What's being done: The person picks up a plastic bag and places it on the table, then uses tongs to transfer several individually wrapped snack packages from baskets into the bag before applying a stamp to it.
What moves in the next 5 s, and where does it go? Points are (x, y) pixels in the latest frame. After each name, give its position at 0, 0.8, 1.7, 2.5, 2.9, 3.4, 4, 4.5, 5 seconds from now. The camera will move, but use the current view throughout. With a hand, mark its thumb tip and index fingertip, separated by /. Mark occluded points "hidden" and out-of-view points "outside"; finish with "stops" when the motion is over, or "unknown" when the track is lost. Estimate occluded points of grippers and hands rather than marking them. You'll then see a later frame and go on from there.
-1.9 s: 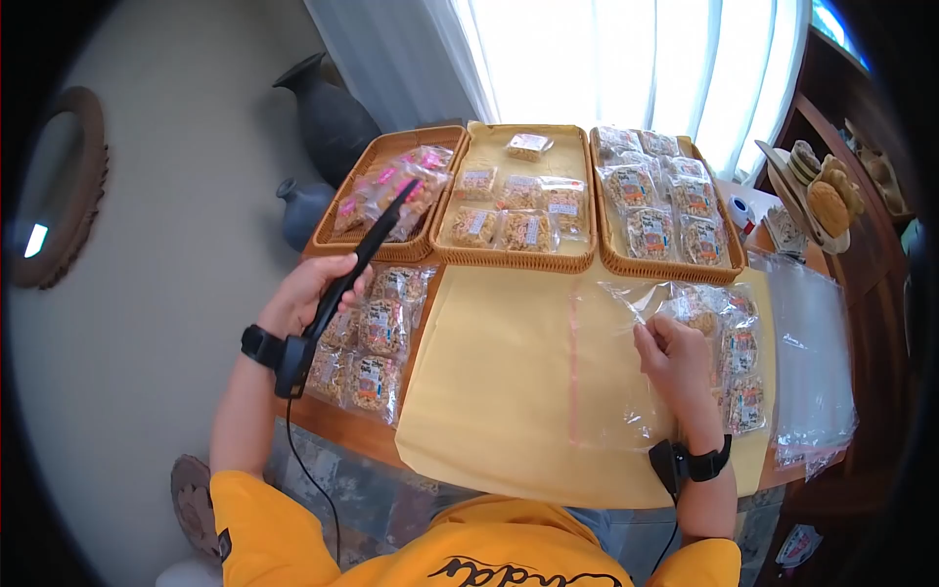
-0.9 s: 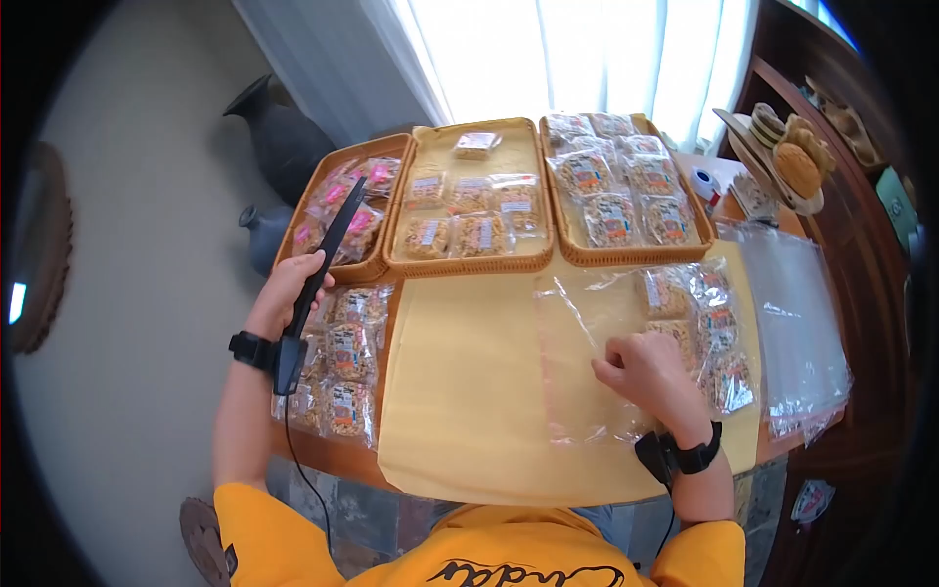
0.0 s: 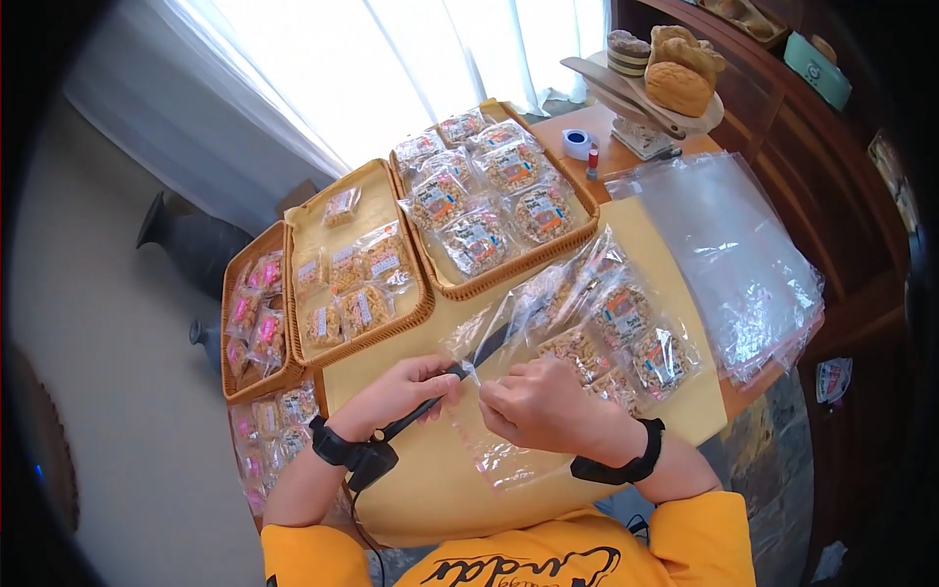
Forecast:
black tongs: (467, 364) (301, 440) (409, 431) (405, 443) (303, 379) (435, 444) (490, 435) (356, 460) (312, 374)
clear plastic bag: (569, 357) (537, 377) (552, 366) (549, 363) (539, 373) (561, 369) (571, 361) (539, 371) (540, 370)
square white-label snack packet: (546, 301) (343, 368) (308, 239) stops
square white-label snack packet: (572, 351) (572, 351) (572, 351) (473, 402) (343, 287) (332, 260) stops
square white-label snack packet: (612, 392) (612, 392) (612, 392) (612, 392) (612, 392) (612, 392) (615, 387) (435, 414) (374, 238)
left hand: (456, 375)/(464, 382) (287, 459)/(301, 462) (368, 462)/(381, 463) (382, 462)/(390, 468) (292, 398)/(309, 404) (382, 475)/(394, 469) (485, 446)/(492, 441) (327, 481)/(339, 485) (303, 385)/(319, 391)
right hand: (489, 405)/(502, 404) (490, 389)/(508, 395) stops

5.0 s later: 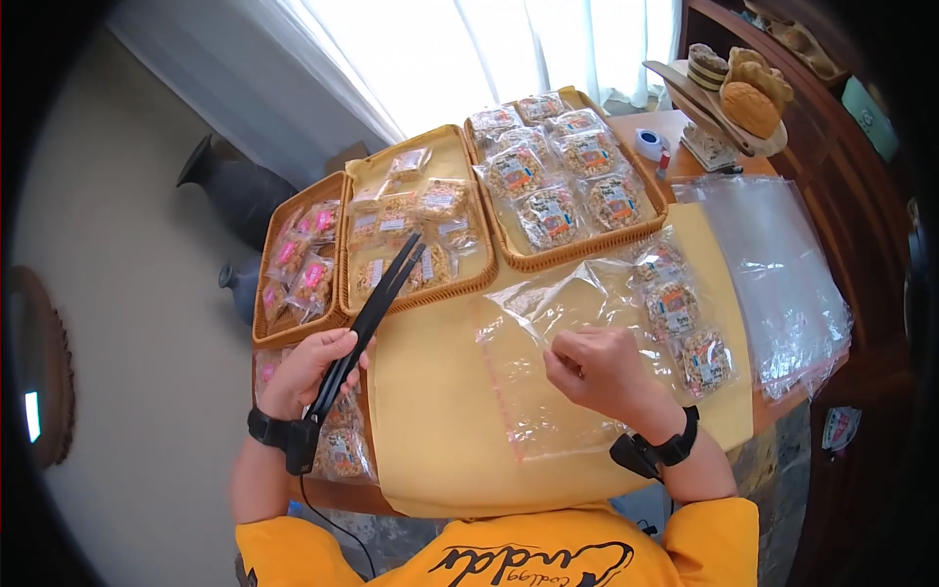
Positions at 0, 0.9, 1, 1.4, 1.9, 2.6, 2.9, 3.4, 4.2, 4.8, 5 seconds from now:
black tongs: (364, 323) (577, 352) (581, 352) (593, 351) (605, 358) (432, 392) (375, 361) (423, 221) (486, 175) (395, 246) (383, 366)
clear plastic bag: (605, 348) (641, 339) (640, 337) (640, 336) (639, 339) (611, 338) (603, 346) (608, 353) (608, 351) stops
round snack packet with colorful label: (672, 310) (672, 310) (672, 310) (672, 310) (680, 320) (505, 340) (430, 286) (485, 150) (553, 122) (546, 117) (546, 117)
left hand: (353, 333)/(368, 342) (537, 377)/(535, 382) (540, 376)/(535, 386) (539, 376)/(541, 387) (549, 378)/(550, 386) (400, 414)/(403, 421) (345, 388)/(357, 394) (414, 226)/(421, 239) (484, 168)/(489, 186) (369, 257)/(378, 271) (349, 376)/(365, 374)
right hand: (550, 354)/(570, 363) (551, 357)/(573, 365) (552, 357)/(572, 364) (550, 356)/(570, 363) (549, 360)/(567, 364) (564, 336)/(581, 349) (556, 346)/(573, 354) (545, 371)/(561, 372) (548, 370)/(563, 369) (552, 363)/(565, 368) (550, 351)/(570, 363)

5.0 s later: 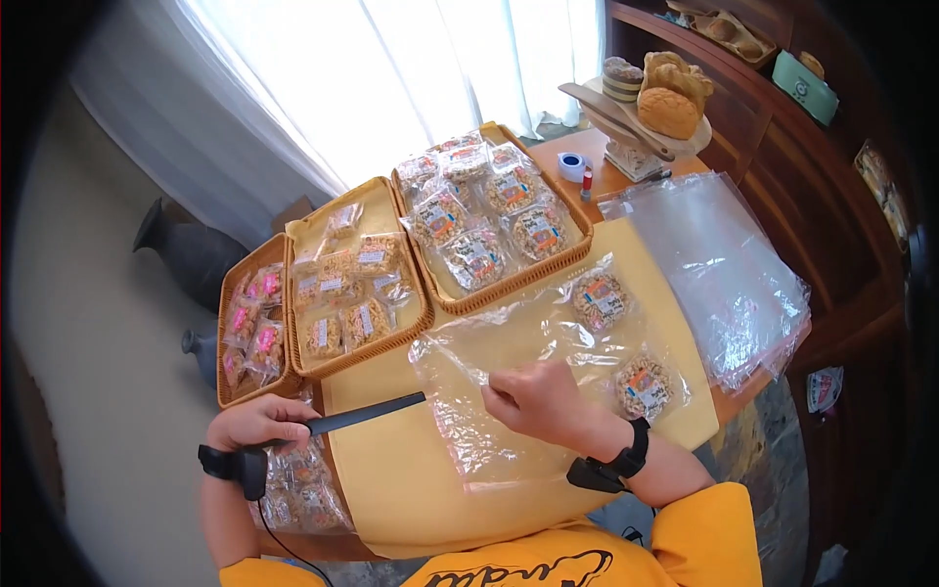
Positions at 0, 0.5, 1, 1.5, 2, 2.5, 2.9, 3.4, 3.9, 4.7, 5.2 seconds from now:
black tongs: (337, 421) (495, 378) (468, 405) (316, 393) (362, 251) (351, 417) (481, 432) (526, 417) (325, 434) (364, 292) (352, 305)
clear plastic bag: (546, 374) (571, 367) (568, 366) (557, 374) (564, 374) (570, 374) (580, 374) (584, 364) (574, 381) (568, 379) (553, 387)
round snack packet with colorful label: (599, 299) (597, 303) (572, 345) (380, 322) (452, 204) stops
round snack packet with colorful label: (643, 387) (643, 387) (643, 387) (643, 387) (643, 387) (643, 387) (643, 387) (612, 392) (396, 391) (459, 265) (456, 264)
left hand: (307, 434)/(322, 430) (473, 405)/(482, 407) (458, 418)/(463, 426) (294, 419)/(308, 420) (343, 268)/(347, 260) (323, 436)/(335, 424) (472, 445)/(479, 446) (490, 439)/(494, 446) (296, 459)/(310, 459) (337, 322)/(342, 309) (345, 337)/(354, 331)
right hand: (488, 388)/(510, 396) (485, 401)/(507, 407) (490, 394)/(510, 398) (487, 394)/(509, 402) (486, 399)/(506, 404) (485, 390)/(505, 398) (485, 406)/(508, 411) (487, 403)/(507, 405) (485, 394)/(506, 402) (485, 402)/(502, 407) (480, 409)/(496, 407)

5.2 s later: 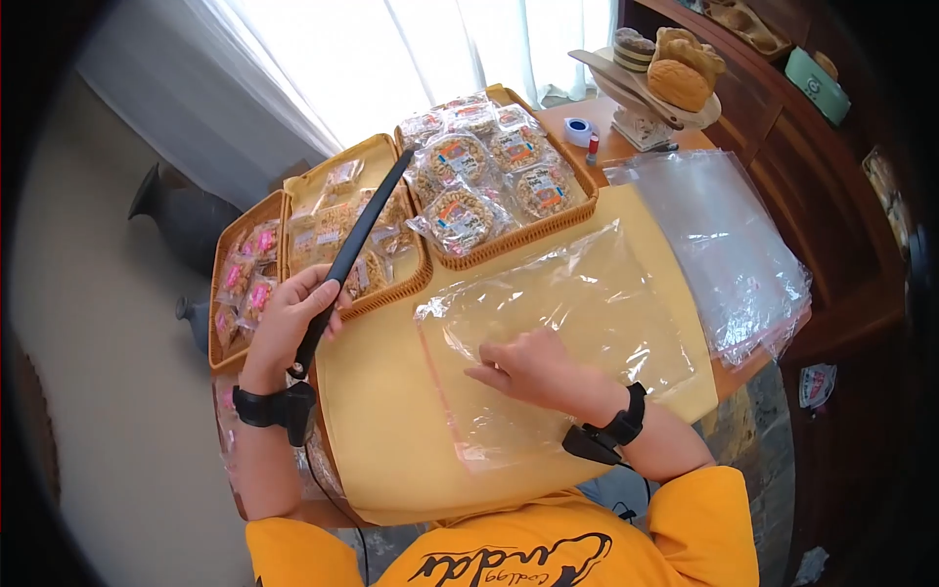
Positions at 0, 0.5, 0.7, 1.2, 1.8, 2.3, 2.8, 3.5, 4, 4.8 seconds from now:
black tongs: (349, 254) (314, 285) (292, 261) (301, 274) stops
clear plastic bag: (555, 345) (539, 362) (528, 373) (528, 373) (528, 373) (528, 373) (528, 373) (522, 389) (535, 395) (723, 283)
left hand: (340, 285)/(349, 280) (319, 314)/(312, 289) (294, 289)/(277, 269) (459, 367)/(448, 321) (500, 400)/(465, 313) (497, 420)/(466, 327) (484, 425)/(448, 331) (472, 394)/(438, 341) (438, 365)/(419, 345) (443, 364)/(430, 352)
right hand: (477, 366)/(494, 365) (484, 387)/(468, 360) (485, 388)/(469, 360) (491, 405)/(467, 355) (620, 374)/(635, 312) (573, 306)/(580, 245) (614, 369)/(621, 310) (679, 354)/(664, 353) (666, 437)/(658, 411) (788, 288)/(788, 292)

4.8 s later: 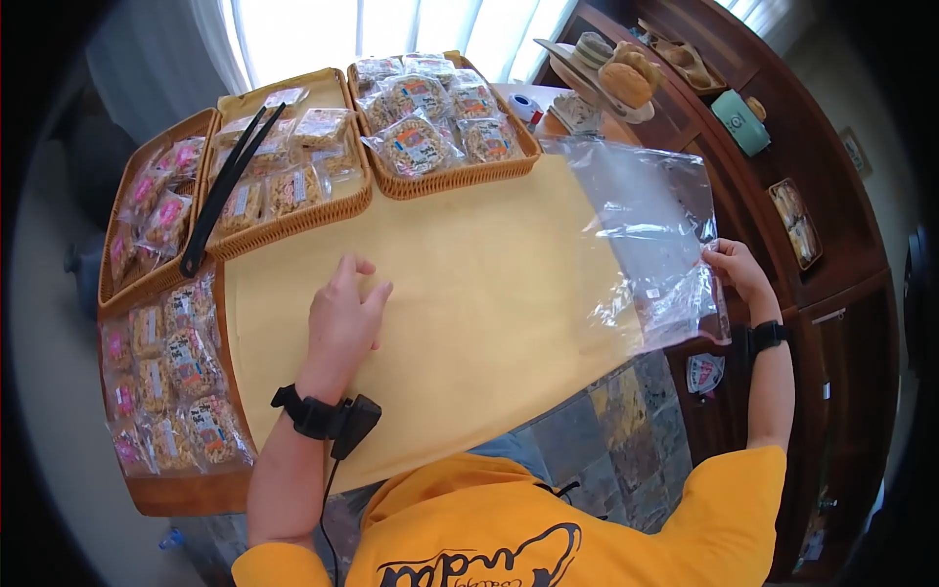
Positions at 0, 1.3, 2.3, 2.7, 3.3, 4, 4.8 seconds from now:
clear plastic bag: (646, 242) (638, 216) stops
clear plastic bag of snack packets: (166, 382) (166, 382) (181, 374) (171, 383) (155, 407) (474, 304) (495, 282)
pink-label snack packet: (123, 396) (123, 396) (131, 395) (118, 403) (109, 426) (407, 316) (450, 300)
pink-label snack packet: (116, 346) (116, 346) (121, 344) (111, 352) (99, 369) (379, 258) (416, 250)
left hand: (385, 288)/(368, 277) (386, 289)/(368, 272) (107, 403)/(109, 406) (115, 403)/(116, 410) (85, 417)/(89, 428) (336, 312)/(339, 325) (333, 237)/(323, 242)
right hand: (704, 251)/(703, 255) (684, 179)/(684, 177) (214, 356)/(225, 354) (206, 369)/(232, 380) (199, 371)/(217, 393) (584, 243)/(589, 265) (595, 230)/(600, 235)

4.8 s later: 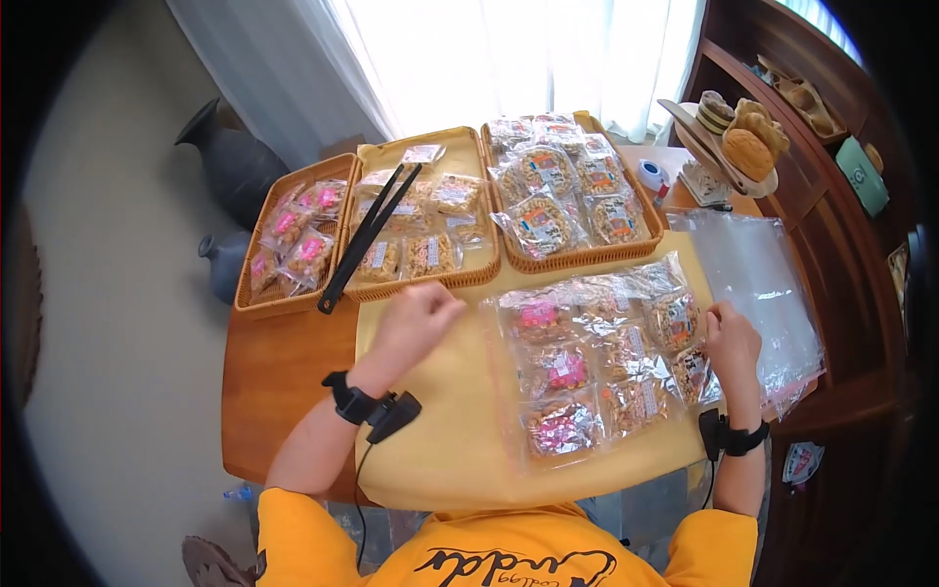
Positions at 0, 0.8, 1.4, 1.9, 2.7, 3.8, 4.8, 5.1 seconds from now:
black tongs: (365, 235) (399, 278) (408, 393) (450, 401) (443, 397) (362, 369) (375, 373) (272, 298)
clear plastic bag of snack packets: (605, 360) (594, 366) (589, 370) (593, 351) stops
pink-label snack packet: (562, 368) hidden hidden hidden (518, 372) (321, 198) stops
pink-label snack packet: (538, 317) (534, 314) (534, 314) (534, 314) (534, 314) (534, 314) (446, 335) (317, 235)
left hand: (457, 307)/(449, 308) (381, 318)/(378, 318) (376, 426)/(377, 420) (428, 417)/(427, 403) (404, 411)/(408, 414) (332, 384)/(347, 377) (351, 388)/(360, 395) (263, 307)/(273, 316)
right hand: (705, 321)/(710, 325) (516, 369)/(518, 362) (516, 375)/(541, 371) (527, 369)/(548, 373) (533, 361)/(558, 365) (534, 356)/(562, 368) (533, 364)/(556, 376) (534, 361)/(556, 375)

